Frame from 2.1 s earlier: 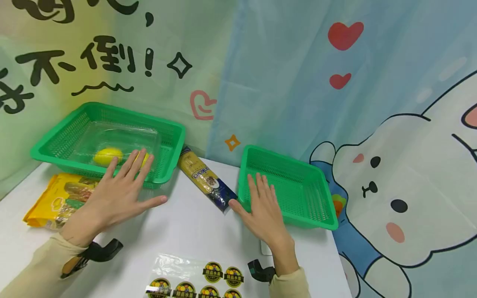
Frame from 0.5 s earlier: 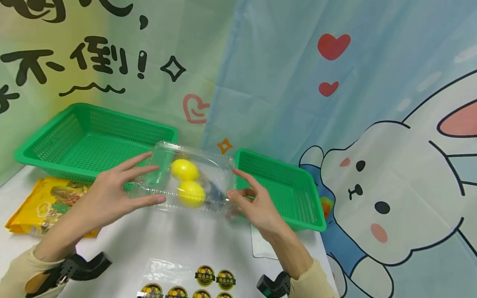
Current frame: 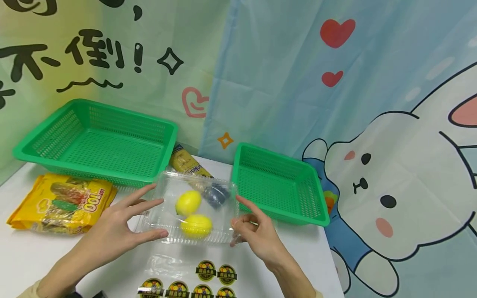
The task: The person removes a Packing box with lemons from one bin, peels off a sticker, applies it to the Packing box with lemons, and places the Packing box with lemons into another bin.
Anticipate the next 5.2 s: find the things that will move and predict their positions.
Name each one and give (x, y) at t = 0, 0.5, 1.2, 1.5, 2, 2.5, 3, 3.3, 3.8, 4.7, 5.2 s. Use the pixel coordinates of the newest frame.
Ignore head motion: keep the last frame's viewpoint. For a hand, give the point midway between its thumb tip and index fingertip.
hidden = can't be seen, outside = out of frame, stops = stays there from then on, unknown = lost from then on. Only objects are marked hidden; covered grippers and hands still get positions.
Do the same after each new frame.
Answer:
clear plastic box with two lemons: (194, 208) (191, 209) (185, 218) stops
round black and gold sticker: (206, 271) (206, 271) (206, 271) (206, 271) (206, 271) (206, 271) (206, 271) (191, 280) (188, 281) stops
clear sheet of round stickers: (189, 279) (189, 279) (189, 279) (189, 279) (189, 279) (189, 279) (182, 287) (178, 295) (174, 295) stops
left hand: (173, 214) (173, 215) (170, 224) (172, 223) (173, 222) (191, 277) (189, 282) (189, 276) (184, 274) (187, 273) (189, 272)
right hand: (240, 206) (237, 208) (230, 218) (230, 218) (233, 218) (210, 264) (202, 269) (199, 273) (201, 274) stops

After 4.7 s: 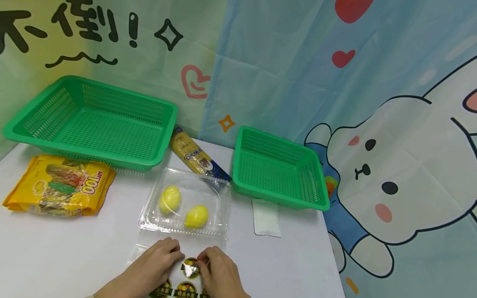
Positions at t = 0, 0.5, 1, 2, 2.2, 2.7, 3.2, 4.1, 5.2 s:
round black and gold sticker: (191, 267) (192, 268) (191, 269) (193, 251) (195, 243) (191, 232) (192, 219) (192, 201) (192, 199)
left hand: (189, 256) (191, 255) (190, 255) (194, 245) (195, 237) (193, 229) (194, 210) (193, 197) (191, 198)
right hand: (205, 258) (206, 257) (206, 260) (208, 244) (208, 237) (206, 229) (209, 212) (209, 196) (207, 194)

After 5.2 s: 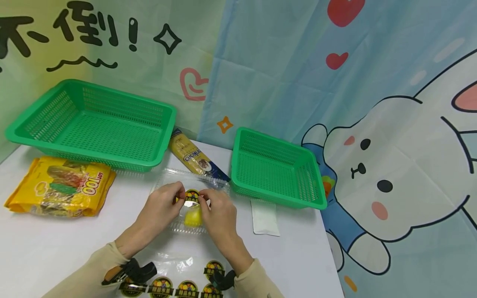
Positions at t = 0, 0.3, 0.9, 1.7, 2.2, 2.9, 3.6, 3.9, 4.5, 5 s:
left hand: (190, 197) (190, 197) (190, 197) (188, 197) (183, 195) (176, 205) (178, 207) (177, 208) stops
right hand: (206, 194) (206, 194) (205, 194) (209, 194) (214, 195) (243, 192) (270, 189) stops

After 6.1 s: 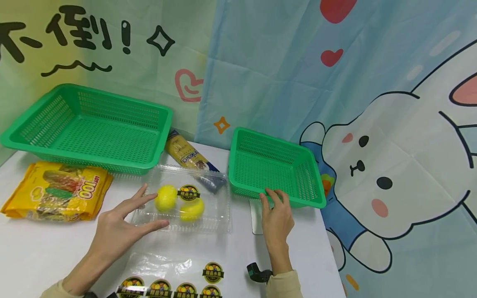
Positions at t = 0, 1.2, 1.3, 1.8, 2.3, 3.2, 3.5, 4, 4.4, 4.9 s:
clear plastic box with two lemons: (184, 199) (195, 182) (197, 181) (205, 173) (212, 168) (229, 165) (234, 164) (242, 160) (247, 159) (256, 157)
round black and gold sticker: (189, 193) (199, 176) (200, 175) (208, 169) (215, 163) (232, 158) (237, 155) (245, 151) (250, 150) (258, 148)
left hand: (169, 208) (179, 192) (180, 190) (187, 184) (194, 178) (213, 170) (220, 167) (229, 162) (236, 159) (245, 156)

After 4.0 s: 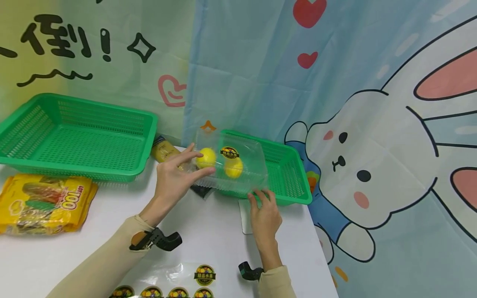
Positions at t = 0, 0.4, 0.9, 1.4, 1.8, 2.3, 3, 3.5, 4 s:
clear plastic box with two lemons: (227, 161) (233, 160) (241, 157) (247, 156) (253, 158) (261, 162) (260, 169) (260, 172) hidden
round black and gold sticker: (230, 152) (235, 151) (243, 149) (248, 148) (255, 149) (262, 154) (262, 167) (262, 168) hidden
left hand: (214, 163) (221, 160) (230, 157) (237, 155) (245, 155) (254, 160) (258, 169) (258, 171) unknown

